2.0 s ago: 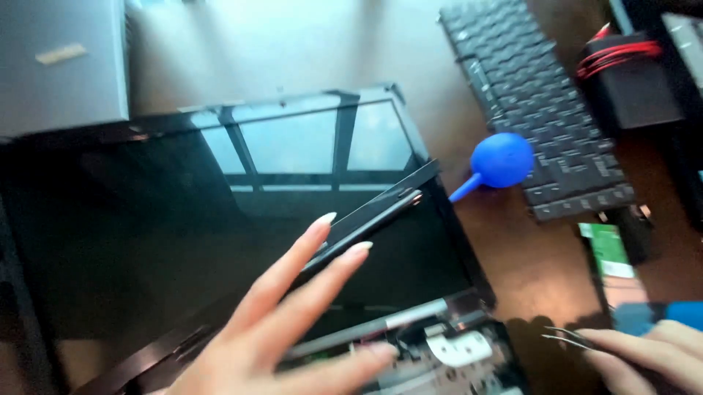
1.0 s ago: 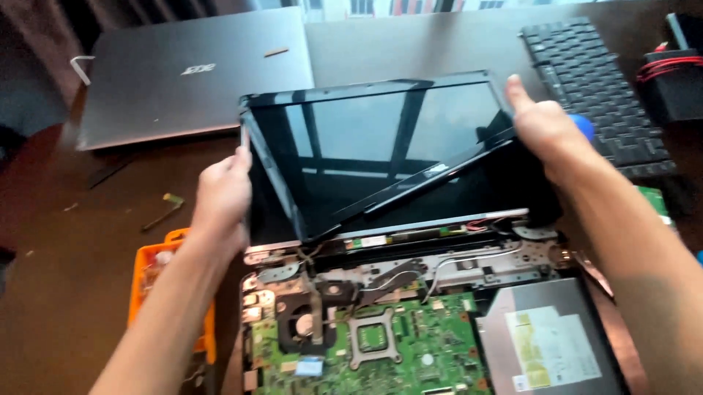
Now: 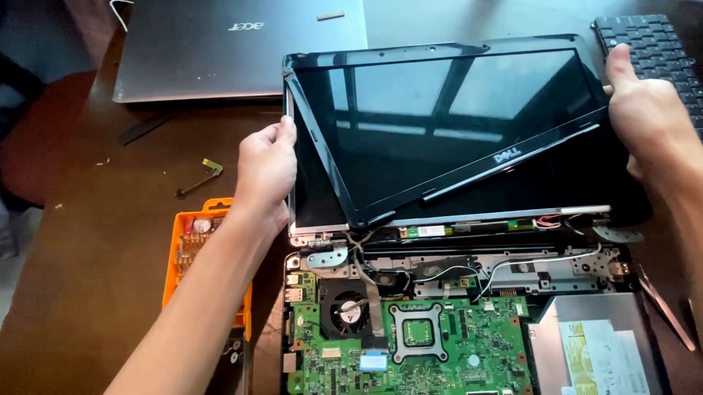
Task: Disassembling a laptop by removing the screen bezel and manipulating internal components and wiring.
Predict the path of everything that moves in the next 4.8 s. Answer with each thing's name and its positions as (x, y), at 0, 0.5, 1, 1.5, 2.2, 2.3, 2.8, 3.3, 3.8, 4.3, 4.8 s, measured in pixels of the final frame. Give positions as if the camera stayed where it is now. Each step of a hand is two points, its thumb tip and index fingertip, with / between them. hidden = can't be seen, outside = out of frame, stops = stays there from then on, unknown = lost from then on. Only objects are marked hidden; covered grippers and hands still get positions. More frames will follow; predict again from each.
laptop display panel with lid: (450, 137) (447, 138) (432, 144) (420, 152) (405, 146) (405, 142) (410, 148) (411, 141) (414, 148) (430, 150) (444, 146)
black Dell screen bezel: (506, 156) (506, 164) (502, 163) (493, 164) (485, 161) (487, 158) (490, 165) (503, 167) (492, 170) (494, 177) (489, 187)
left hand: (287, 121)/(292, 123) (289, 114)/(301, 113) (289, 111)/(288, 155) (293, 116)/(298, 124) (285, 118)/(288, 127) (280, 117)/(297, 133) (285, 118)/(291, 129) (285, 108)/(305, 122) (293, 123)/(298, 125) (309, 118)/(320, 132) (296, 120)/(300, 117)
right hand: (618, 42)/(601, 95) (639, 58)/(600, 104) (611, 81)/(619, 123) (591, 109)/(583, 105) (590, 93)/(570, 98) (594, 89)/(574, 93) (608, 96)/(587, 99) (635, 94)/(610, 92) (597, 106)/(599, 107) (580, 151)/(590, 132) (584, 201)/(598, 185)

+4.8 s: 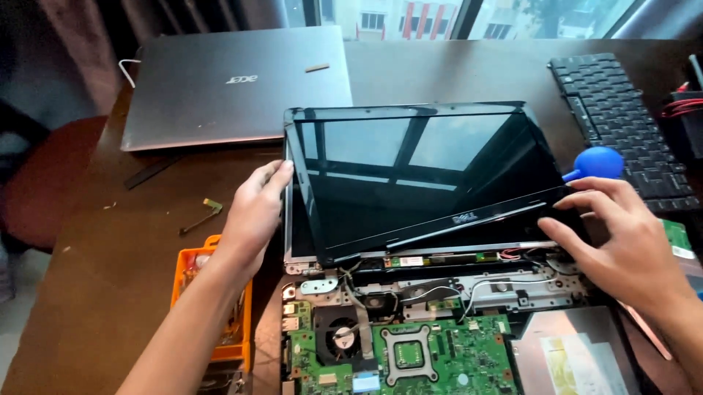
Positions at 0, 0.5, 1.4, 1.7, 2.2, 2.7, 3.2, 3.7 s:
laptop display panel with lid: (423, 181) (424, 186) (419, 192) (419, 188) (406, 194) (413, 189) stops
black Dell screen bezel: (465, 217) (465, 216) (439, 257) (440, 253) (433, 258) (436, 254) (442, 251) (432, 256)
left hand: (287, 167)/(291, 162) (343, 188)/(285, 147) (297, 175)/(278, 131) (299, 173)/(272, 133) (292, 178)/(285, 174) (325, 199)/(300, 187) (365, 264)/(305, 179) (392, 238)/(348, 171)
right hand: (549, 227)/(561, 212) (546, 174)/(555, 164) (545, 164)/(553, 165) (547, 176)/(557, 169) (599, 223)/(592, 217) (546, 244)/(566, 214) (520, 255)/(568, 195) (554, 235)/(562, 198)

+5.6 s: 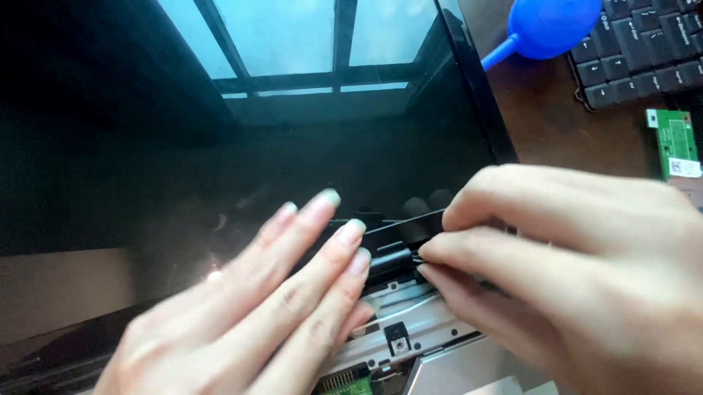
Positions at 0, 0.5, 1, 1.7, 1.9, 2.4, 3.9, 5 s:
laptop display panel with lid: (242, 132) (235, 124) (194, 123) (142, 166) (127, 180) (124, 174) (122, 163) (112, 143)
black Dell screen bezel: (297, 266) (294, 256) (252, 282) (230, 295) (219, 309) (223, 300) (211, 309) (214, 296)
left hand: (400, 343)/(374, 254) (393, 331)/(368, 259) (376, 340)/(376, 285) outside outside outside outside outside

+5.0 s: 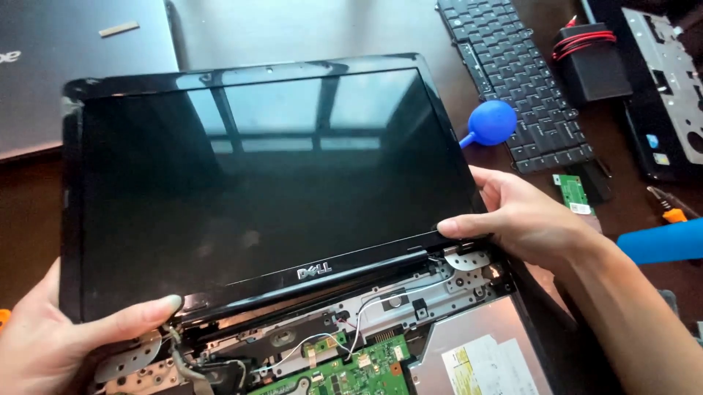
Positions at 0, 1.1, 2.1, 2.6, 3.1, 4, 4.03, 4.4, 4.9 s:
laptop display panel with lid: (269, 181) (274, 175) (260, 198) (257, 213) (263, 217) (284, 240) (284, 241) (287, 236) (272, 246)
black Dell screen bezel: (314, 270) (314, 258) (321, 278) (314, 300) (321, 301) (332, 318) (333, 318) (334, 316) (315, 328)
left hand: (176, 284)/(151, 251) (159, 277)/(134, 234) (96, 262)/(65, 237) (67, 264)/outside (285, 371)/(276, 282) (265, 388)/(279, 318) (257, 394)/(277, 316) outside/(245, 326) outside/(194, 339)
right hand: (436, 218)/(423, 165) (431, 211)/(426, 145) (387, 295)/(373, 266) (340, 318)/(321, 280) (343, 337)/(329, 289) (422, 318)/(408, 279) (424, 316)/(409, 279) (419, 307)/(413, 281) outside/(317, 312)

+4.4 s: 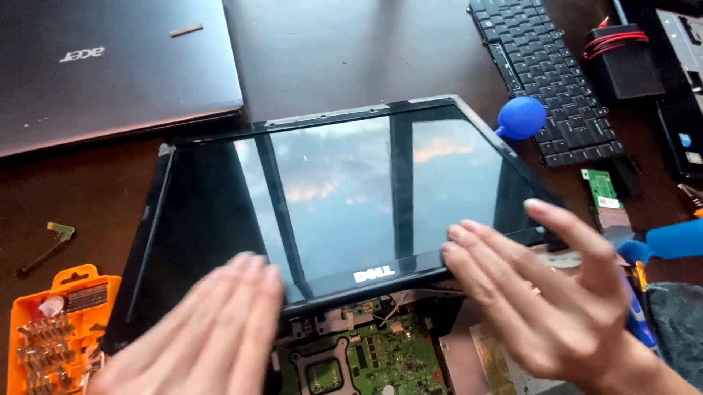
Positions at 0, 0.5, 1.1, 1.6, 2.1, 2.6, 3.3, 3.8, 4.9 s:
laptop display panel with lid: (335, 203) (326, 207) (298, 216) (357, 215) (382, 217) (389, 217) (367, 222) (357, 221) (353, 215)
black Dell screen bezel: (373, 273) (360, 277) (358, 270) (375, 272) (384, 272) (389, 276) (381, 287) (375, 288) (379, 302)
left hand: (328, 389)/(295, 280) (252, 332)/(258, 283) (304, 309)/(318, 272) (382, 289)/(378, 256) (381, 301)/(387, 271) (387, 295)/(388, 267) (378, 320)/(387, 276) (388, 318)/(388, 282) (141, 190)/(117, 273)
right hand: (450, 266)/(444, 246) (398, 331)/(360, 267) (420, 271)/(422, 245) (485, 270)/(468, 243) (484, 284)/(476, 263) (511, 272)/(507, 253) (511, 297)/(543, 254) (534, 287)/(552, 254) (462, 158)/(491, 147)

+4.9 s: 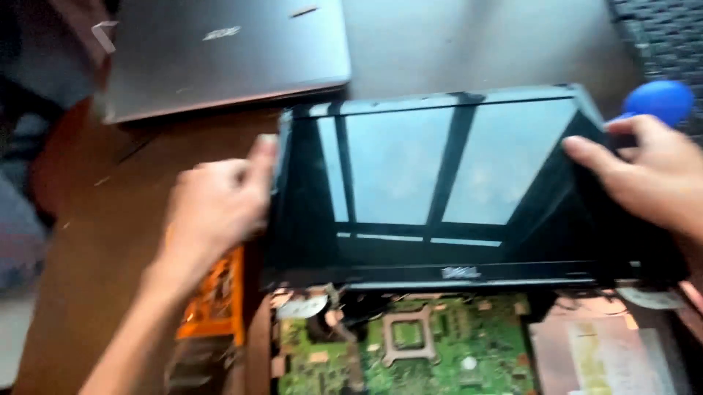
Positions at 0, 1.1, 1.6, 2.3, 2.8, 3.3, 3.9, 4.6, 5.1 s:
laptop display panel with lid: (445, 187) (444, 103) (449, 129) (448, 127) (417, 130) (416, 138) (416, 118) (414, 121) (406, 114)
black Dell screen bezel: (460, 273) (466, 221) (472, 218) (468, 220) (449, 223) stops
left hand: (271, 141)/(247, 207) (239, 105)/(256, 122) (263, 121)/(276, 141) (268, 127)/(275, 147) (266, 119)/(263, 138) (274, 119)/(268, 138) (266, 84)/(274, 142) (254, 89)/(247, 159) (249, 91)/(259, 151)
right hand: (571, 143)/(608, 134) (639, 24)/(640, 39) (607, 60)/(635, 54) (608, 59)/(634, 52) (603, 51)/(630, 43) (597, 64)/(614, 59) (644, 57)/(677, 33) (574, 280)/(581, 252) (582, 295)/(588, 256)

